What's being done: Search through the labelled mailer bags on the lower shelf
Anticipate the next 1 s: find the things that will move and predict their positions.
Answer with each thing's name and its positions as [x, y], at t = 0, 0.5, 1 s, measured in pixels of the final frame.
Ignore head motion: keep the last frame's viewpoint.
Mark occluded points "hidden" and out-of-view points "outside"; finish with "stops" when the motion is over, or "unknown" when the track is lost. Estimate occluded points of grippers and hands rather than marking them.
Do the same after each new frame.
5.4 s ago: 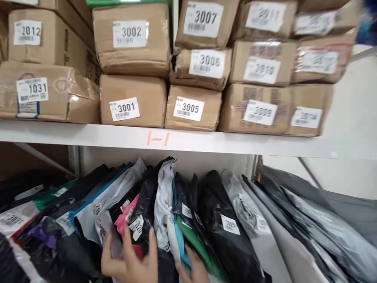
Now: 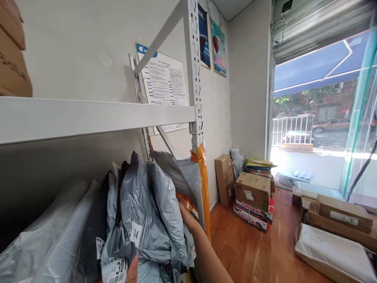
bunch of dark grey mailer bags: [134, 220] [132, 213] [130, 204]
light grey mailer bag: [168, 208] [171, 206] [177, 213]

